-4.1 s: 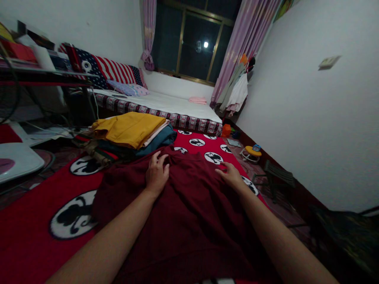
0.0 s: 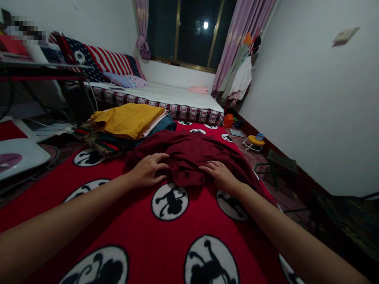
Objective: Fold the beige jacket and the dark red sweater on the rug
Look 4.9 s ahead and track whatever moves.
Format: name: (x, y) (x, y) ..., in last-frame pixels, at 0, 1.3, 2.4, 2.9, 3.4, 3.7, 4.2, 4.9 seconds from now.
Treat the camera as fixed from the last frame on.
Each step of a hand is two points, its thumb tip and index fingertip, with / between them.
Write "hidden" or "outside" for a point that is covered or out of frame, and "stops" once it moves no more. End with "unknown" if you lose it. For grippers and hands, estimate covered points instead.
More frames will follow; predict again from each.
dark red sweater: (191, 156) (186, 165) (187, 170) (187, 171) (188, 175) (189, 176) (187, 189) (192, 190)
left hand: (164, 175)/(168, 171) (124, 189)/(144, 177) unknown
right hand: (213, 175)/(199, 168) (236, 195)/(225, 181) (234, 199)/(235, 196) (256, 194)/(255, 194) (246, 223)/(235, 202) (253, 206)/(238, 202) (258, 244)/(239, 226) (213, 153)/(218, 148)

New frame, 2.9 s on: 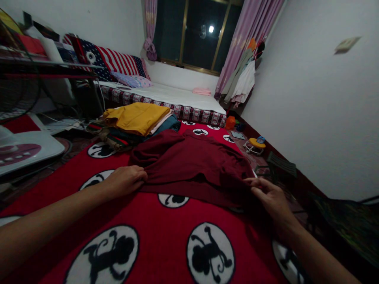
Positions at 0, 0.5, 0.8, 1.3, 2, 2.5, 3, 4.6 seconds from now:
dark red sweater: (191, 166) (191, 169) (192, 170) (191, 181) (193, 186) (195, 181) (193, 179) (212, 178)
left hand: (141, 181)/(144, 183) (132, 188)/(146, 183) (133, 179)/(143, 185) (127, 212)/(124, 221) (184, 145)/(183, 136) (195, 148)/(195, 142) (196, 173)/(198, 163) (192, 173)/(199, 171)
right hand: (253, 188)/(252, 188) (244, 214)/(234, 195) (251, 200)/(236, 196) (253, 231)/(237, 216) (214, 152)/(219, 148) (214, 148)/(217, 142) (205, 156)/(208, 152) (172, 185)/(169, 179)

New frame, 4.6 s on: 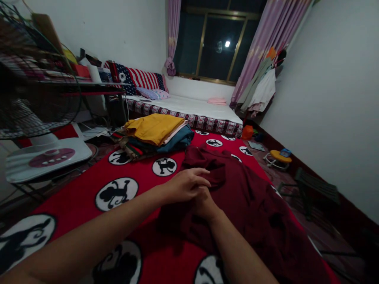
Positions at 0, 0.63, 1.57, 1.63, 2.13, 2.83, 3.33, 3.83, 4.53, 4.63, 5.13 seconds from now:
dark red sweater: (226, 197) (217, 200) (216, 201) (219, 202) (219, 203) (219, 200) (214, 194) (213, 194) (217, 196) (218, 199) (221, 200)
left hand: (204, 190)/(212, 188) (189, 204)/(187, 200) (186, 203)/(188, 201) (186, 203)/(188, 202) (190, 212)/(190, 209) (189, 214)/(191, 211) (189, 214)/(190, 212) (188, 204)/(190, 194) (193, 222)/(193, 203) (192, 218)/(193, 206) (203, 195)/(203, 197)
right hand: (182, 199)/(179, 193) (202, 168)/(196, 167) unknown

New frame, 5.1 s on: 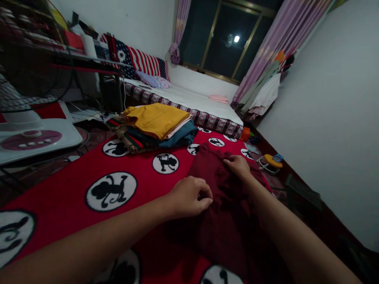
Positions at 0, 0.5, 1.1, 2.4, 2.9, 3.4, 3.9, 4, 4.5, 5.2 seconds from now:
dark red sweater: (225, 205) (219, 198) (217, 193) (226, 209) (227, 204) (225, 204) (228, 199) (229, 200) (235, 202) (229, 205)
left hand: (211, 201)/(211, 204) (211, 186)/(212, 177) (212, 187)/(213, 176) (214, 186)/(213, 187) (206, 160)/(213, 155) (217, 161)/(217, 160) (207, 154)/(212, 149) (208, 159)/(213, 154) (183, 224)/(193, 222) (206, 188)/(209, 175)
right hand: (223, 161)/(226, 164) (216, 150)/(214, 147) (208, 142)/(208, 140) (229, 190)/(229, 184) (215, 216)/(205, 203) (209, 229)/(196, 220) (220, 214)/(212, 206) (220, 216)/(211, 203) (220, 221)/(210, 216) (235, 199)/(232, 188)

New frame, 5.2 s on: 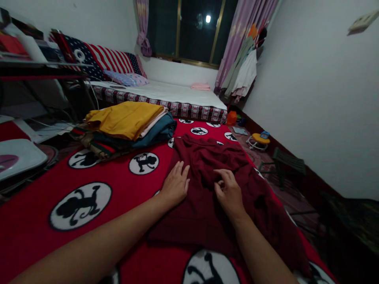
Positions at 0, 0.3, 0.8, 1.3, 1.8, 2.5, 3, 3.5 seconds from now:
left hand: (189, 178)/(191, 165) (190, 180)/(189, 163) (193, 182)/(190, 166) (195, 183)/(192, 167) stops
right hand: (216, 183)/(212, 172) (218, 180)/(212, 175) (220, 154)/(219, 150) (219, 146)/(219, 145) (184, 141)/(178, 141) (231, 160)/(224, 156) (251, 152)/(247, 152) (260, 137)/(259, 146)

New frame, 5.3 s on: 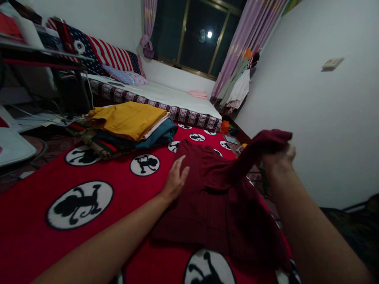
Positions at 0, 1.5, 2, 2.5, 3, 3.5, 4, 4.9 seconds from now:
dark red sweater: (214, 196) (208, 192) (208, 192) (207, 192) (205, 195) (205, 194) (202, 193) (207, 195)
left hand: (186, 168)/(185, 156) (141, 145)/(138, 140) (187, 181)/(194, 173) (188, 182)/(191, 184) (195, 197)/(200, 183) (175, 169)/(173, 160) (142, 154)/(139, 147) (185, 157)/(187, 160)
right hand: (278, 124)/(256, 126) (215, 182)/(213, 180) (209, 190)/(203, 184) (208, 185)/(205, 188) (197, 168)/(198, 159) (182, 169)/(184, 159) (184, 176)/(186, 166) (196, 165)/(202, 160)

